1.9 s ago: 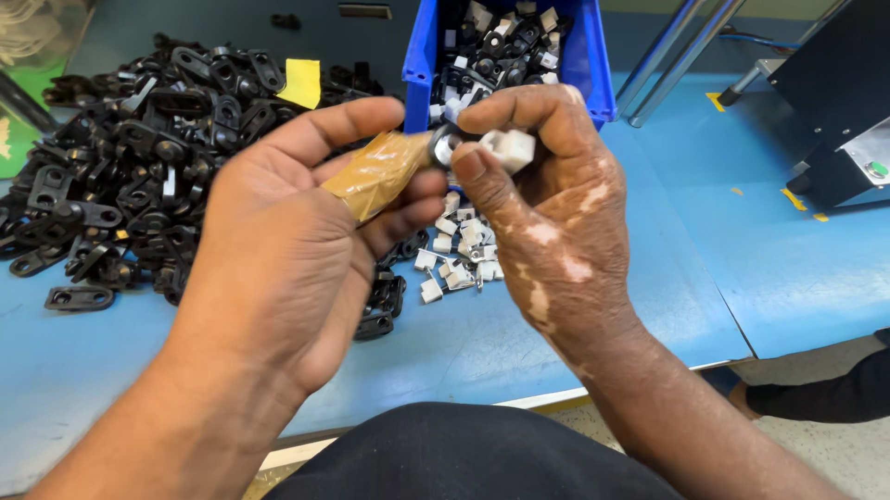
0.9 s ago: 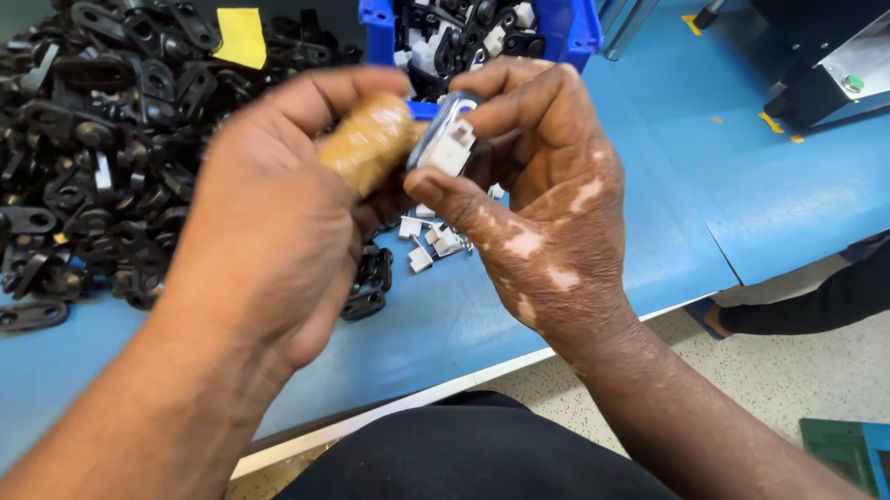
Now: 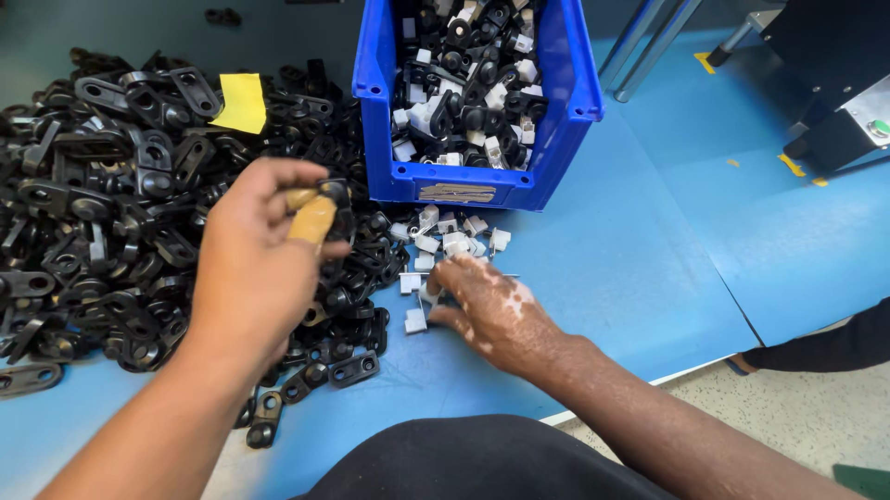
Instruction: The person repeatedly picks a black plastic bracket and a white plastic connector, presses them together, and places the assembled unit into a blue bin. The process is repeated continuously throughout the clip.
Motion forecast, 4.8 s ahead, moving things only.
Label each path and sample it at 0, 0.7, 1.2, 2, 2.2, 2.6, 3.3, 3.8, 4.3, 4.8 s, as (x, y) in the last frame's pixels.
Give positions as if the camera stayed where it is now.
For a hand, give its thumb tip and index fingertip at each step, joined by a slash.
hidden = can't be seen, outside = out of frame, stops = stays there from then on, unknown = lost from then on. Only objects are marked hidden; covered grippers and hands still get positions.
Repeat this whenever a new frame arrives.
black plastic bracket: (334, 197) (392, 323) (408, 275) (430, 250) (434, 303) (463, 307) (481, 279) (436, 277) (468, 293) (467, 297)
white connector with metal plate: (430, 293) (458, 332) (462, 290) (451, 237) (467, 255) (508, 280) (563, 274) (463, 272) (473, 339) (489, 349)
left hand: (327, 210)/(328, 179) (361, 336)/(386, 273) (390, 271)/(418, 288) (413, 244)/(406, 208) (435, 248)/(437, 240) (443, 272)/(442, 250) (444, 275)/(428, 212) (436, 213)/(430, 156) (418, 287)/(427, 246) (415, 343)/(412, 273)
right hand: (437, 319)/(441, 296) (459, 350)/(455, 331) (471, 311)/(467, 270) (445, 261)/(460, 207) (456, 293)/(480, 236) (489, 310)/(522, 255) (525, 308)/(536, 260) (454, 308)/(465, 243) (419, 387)/(509, 315) (429, 399)/(497, 318)

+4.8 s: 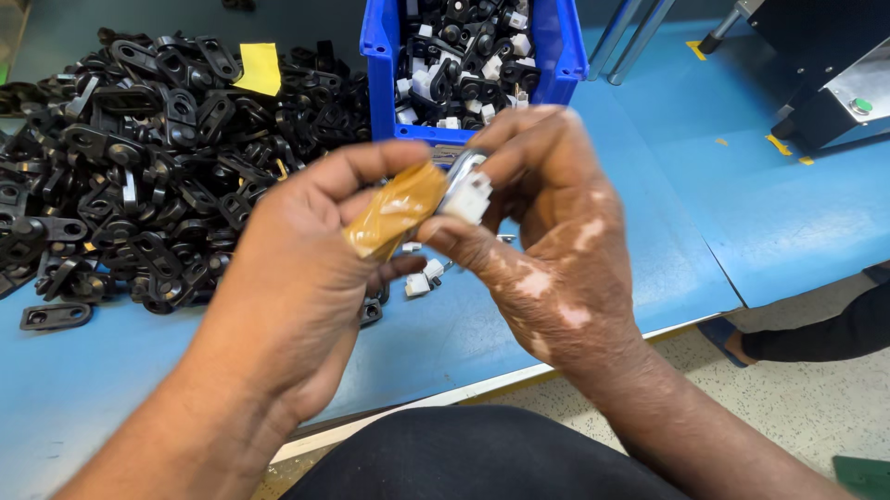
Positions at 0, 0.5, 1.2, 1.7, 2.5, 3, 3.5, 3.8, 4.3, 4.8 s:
black plastic bracket: hidden hidden hidden hidden (366, 178) (374, 137) (381, 177) (401, 158) (423, 106) (386, 94)
white connector with metal plate: hidden hidden (443, 245) (474, 239) (404, 170) (401, 124) (411, 139) (443, 117) (475, 106) (409, 116)
left hand: (411, 230)/(409, 179) (306, 202)/(293, 169) (308, 196)/(298, 170) (365, 167)/(353, 152) (347, 197)/(379, 184) (373, 175)/(371, 118) (376, 133)/(379, 103) (373, 142)/(375, 106) (392, 87)/(383, 40) (368, 89)/(368, 40)
right hand: (419, 230)/(475, 178) (464, 229)/(464, 197) (422, 262)/(451, 249) (456, 248)/(480, 246) (407, 194)/(405, 158) (396, 148)/(402, 122) (404, 168)/(436, 125) (423, 146)/(464, 94) (411, 114)/(439, 94) (399, 158)/(433, 108)

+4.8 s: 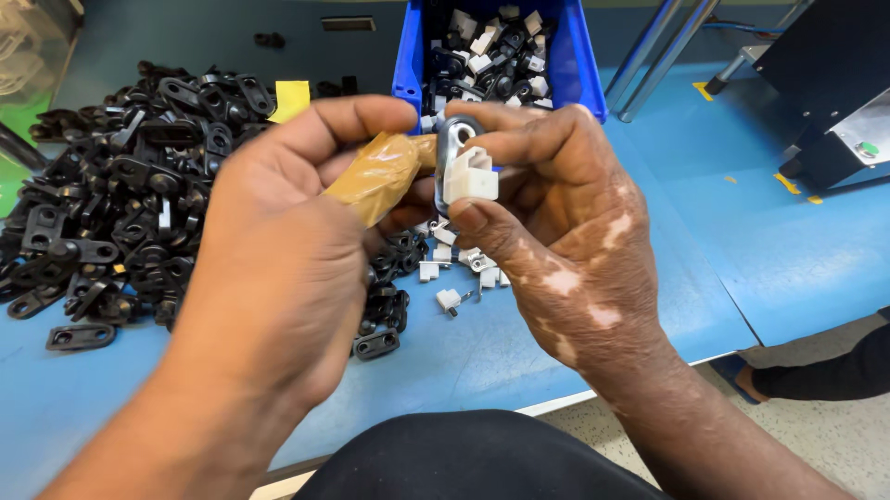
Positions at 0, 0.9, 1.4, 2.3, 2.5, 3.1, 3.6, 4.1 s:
black plastic bracket: (448, 156) (516, 148) hidden hidden hidden hidden hidden hidden
white connector with metal plate: (470, 178) (502, 163) hidden hidden hidden hidden hidden hidden
black plastic bracket: hidden hidden (410, 295) (440, 275) (433, 260) (397, 267) (464, 261) (469, 187)
white connector with metal plate: (448, 299) (448, 299) (449, 326) (468, 247) (461, 238) (428, 274) (470, 203) (485, 171)
left hand: (430, 150)/(431, 106) (388, 268)/(375, 246) (371, 259)/(387, 242) (417, 276)/(437, 246) (401, 240)/(428, 236) (388, 272)/(406, 281) (463, 222)/(450, 185) (466, 199)/(455, 160)
right hand: (462, 217)/(490, 169) (506, 229)/(528, 168) (469, 339)/(453, 306) (476, 261)/(477, 238) (465, 257)/(468, 229) (439, 286)/(425, 253) (460, 220)/(453, 192) (489, 188)/(483, 170)

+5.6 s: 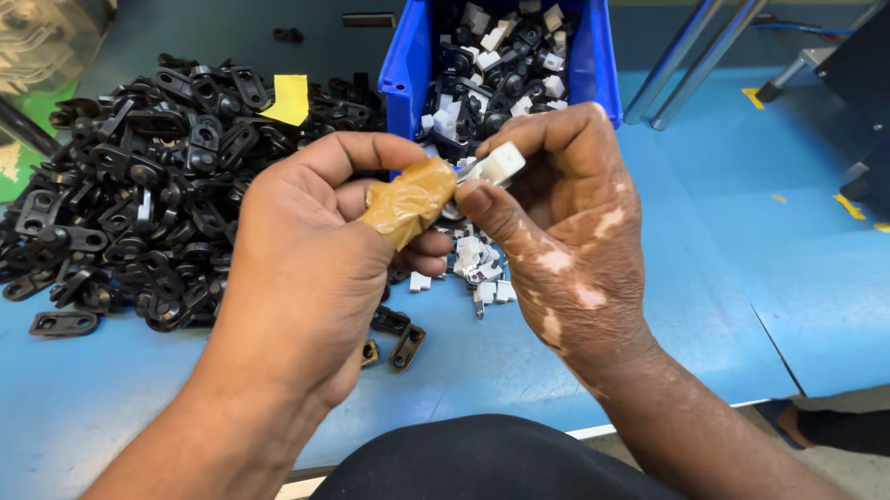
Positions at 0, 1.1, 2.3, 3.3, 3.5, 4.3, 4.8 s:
black plastic bracket: (456, 181) (431, 172) (501, 115) hidden hidden hidden hidden
white connector with metal plate: (496, 167) (474, 197) (495, 143) hidden hidden hidden hidden
black plastic bracket: hidden hidden hidden (404, 331) (362, 312) (371, 246) (370, 257)
white connector with metal plate: hidden hidden hidden hidden (408, 319) (399, 235) (403, 211)
left hand: (423, 193)/(417, 173) (434, 160)/(424, 118) (412, 321)/(416, 293) (383, 332)/(407, 310) (339, 306)/(359, 283) (346, 247)/(373, 241) (353, 221)/(369, 207)
right hand: (460, 188)/(505, 155) (441, 209)/(459, 178) (502, 234)/(531, 175) (425, 332)/(421, 306) (406, 330)/(403, 296) (391, 251)/(386, 217) (377, 250)/(407, 200)

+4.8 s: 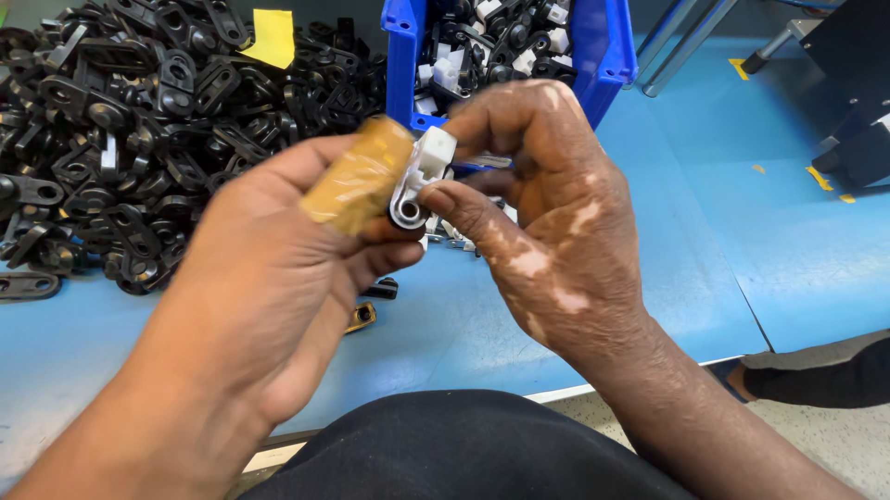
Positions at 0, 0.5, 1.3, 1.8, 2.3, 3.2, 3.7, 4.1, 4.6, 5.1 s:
black plastic bracket: (406, 201) (426, 164) (442, 142) (419, 141) (411, 161) (501, 168) hidden hidden hidden hidden
white connector with metal plate: (432, 156) (464, 127) (482, 140) (436, 158) (431, 171) (511, 175) (552, 9) stops
black plastic bracket: hidden hidden hidden hidden hidden (348, 221) (411, 234) (443, 211) (454, 166) (431, 148)
white connector with metal plate: (506, 251) (506, 251) (506, 251) (506, 251) (506, 251) (506, 251) (495, 254) (491, 167) (499, 147) (494, 119)
left hand: (385, 161)/(399, 147) (389, 166)/(386, 139) (422, 98)/(394, 48) (394, 130)/(387, 105) (410, 107)/(405, 75) (408, 237)/(393, 206) (400, 229)/(417, 192) (420, 191)/(444, 185) (407, 153)/(438, 173) (385, 168)/(423, 165)
right hand: (421, 191)/(452, 136) (455, 157)/(490, 110) (426, 133)/(457, 96) (419, 197)/(457, 145) (413, 193)/(454, 139) (504, 238)/(501, 175) (484, 266)/(483, 239) (493, 188)/(490, 157) (490, 181)/(505, 126) (486, 154)/(497, 108)

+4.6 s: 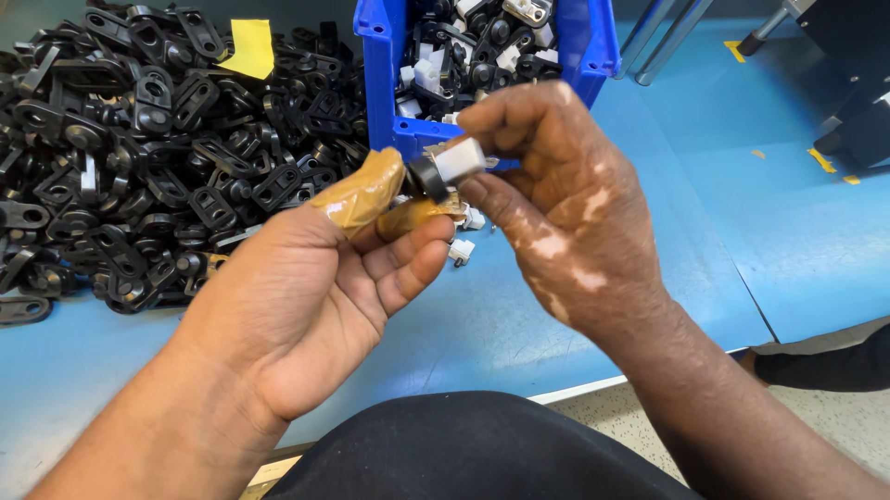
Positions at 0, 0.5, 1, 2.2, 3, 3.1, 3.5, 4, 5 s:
black plastic bracket: (426, 176) (401, 159) (420, 187) (403, 230) (425, 185) (427, 186) (404, 182) (446, 209) hidden
white connector with metal plate: (458, 161) (447, 137) (419, 147) (451, 191) (477, 182) (479, 185) (421, 214) (436, 223) hidden
left hand: (374, 166)/(410, 184) (354, 182)/(394, 176) (393, 175)/(390, 128) (381, 198)/(383, 172) (390, 178)/(375, 148) (389, 175)/(368, 137) (389, 160)/(384, 123) (410, 213)/(405, 169) (347, 328)/(355, 306)
right hand: (460, 191)/(471, 134) (451, 166)/(456, 118) (423, 167)/(417, 138) (417, 215)/(458, 158) (426, 196)/(445, 173) (419, 185)/(442, 168) (400, 247)/(433, 197) (390, 263)/(466, 208) (430, 234)/(453, 188)

